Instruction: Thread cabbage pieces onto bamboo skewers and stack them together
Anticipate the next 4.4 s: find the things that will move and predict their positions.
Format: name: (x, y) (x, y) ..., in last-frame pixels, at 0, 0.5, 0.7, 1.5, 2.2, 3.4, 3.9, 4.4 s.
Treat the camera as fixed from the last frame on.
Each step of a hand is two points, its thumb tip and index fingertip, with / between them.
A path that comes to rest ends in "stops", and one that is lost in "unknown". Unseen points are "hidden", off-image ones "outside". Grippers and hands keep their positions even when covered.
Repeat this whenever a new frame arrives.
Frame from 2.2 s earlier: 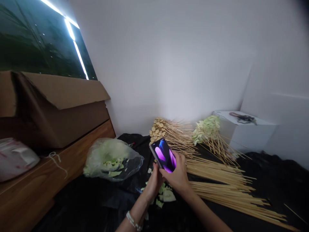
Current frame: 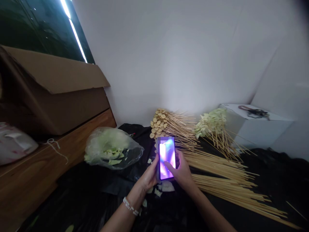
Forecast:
smartphone: (167, 159) (166, 158) (166, 158) (164, 156) (167, 154) outside (283, 183) (289, 191)
left hand: (159, 155)/(170, 158) (155, 152)/(170, 156) (155, 152)/(170, 156) (155, 153)/(170, 155) (160, 155)/(171, 152) (157, 152)/(164, 149) stops
right hand: (166, 162)/(173, 149) (172, 159)/(172, 149) (170, 160)/(172, 149) (168, 160)/(171, 148) (168, 169)/(179, 146) outside (287, 195)/outside outside

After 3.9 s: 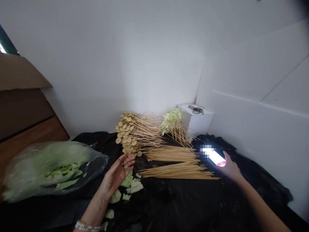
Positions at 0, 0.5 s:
right hand: (215, 163)/(224, 152) (223, 156)/(224, 152)

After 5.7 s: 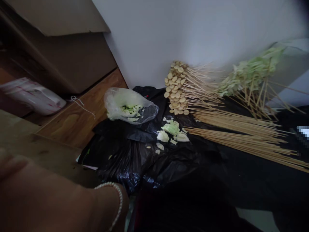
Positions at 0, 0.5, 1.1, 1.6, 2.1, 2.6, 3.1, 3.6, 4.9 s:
small whitish cabbage chunk: (163, 136) (163, 136) (172, 136) (181, 137) (184, 123) (183, 121) (181, 120) (179, 120) (171, 115)

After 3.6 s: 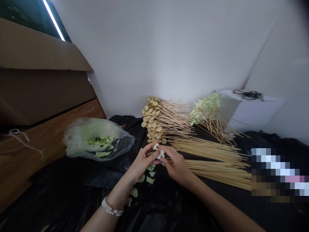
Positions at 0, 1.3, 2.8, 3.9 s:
small whitish cabbage chunk: (159, 151) (151, 146) (155, 150) (157, 153)
left hand: (160, 152)/(160, 142) (156, 147)/(154, 139) (160, 152)/(160, 145) (159, 152)/(161, 146)
right hand: (163, 159)/(157, 147) (158, 164)/(158, 148) (161, 158)/(159, 146) (161, 161)/(158, 151)

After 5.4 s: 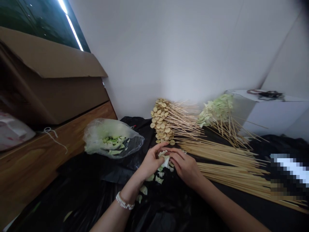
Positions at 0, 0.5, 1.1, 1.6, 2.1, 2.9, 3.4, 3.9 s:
small whitish cabbage chunk: (165, 159) (166, 159) (168, 157) (167, 154) (167, 158) (167, 156) (168, 160) (167, 168)
left hand: (166, 161)/(169, 144) (171, 155)/(169, 146) (169, 152)/(169, 145) (172, 160)/(167, 154) (174, 165)/(167, 158) (174, 161)/(167, 152) (176, 166)/(175, 160) (165, 164)/(159, 158)
right hand: (172, 159)/(167, 155) (175, 158)/(167, 154) (175, 155)/(170, 155) (170, 157)/(170, 156) (170, 159)/(170, 158) (172, 153)/(174, 155) (176, 150)/(176, 149) (176, 162)/(168, 159)

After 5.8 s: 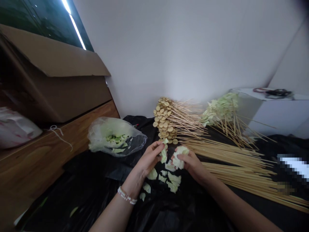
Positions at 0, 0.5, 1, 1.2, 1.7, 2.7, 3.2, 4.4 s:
green cabbage leaf piece: (164, 152) (170, 155) (171, 154) (172, 156) (168, 156) (161, 149) (171, 156) (173, 150)
pale cabbage leaf piece: (180, 156) (184, 156) (183, 157) (184, 158) (182, 156) (182, 153) (186, 151) (187, 155)
left hand: (164, 144)/(165, 145) (172, 151)/(169, 149) (172, 149)/(172, 152) (170, 147)/(172, 152) (166, 144)/(165, 148) (160, 139)/(168, 146) (173, 150)/(176, 157) (170, 147)/(168, 148)
right hand: (176, 155)/(176, 152) (173, 157)/(177, 153) (173, 157)/(177, 155) (175, 154)/(178, 153) (174, 159)/(175, 157) (172, 158)/(176, 156) (176, 154)/(178, 152) (179, 149)/(179, 152)

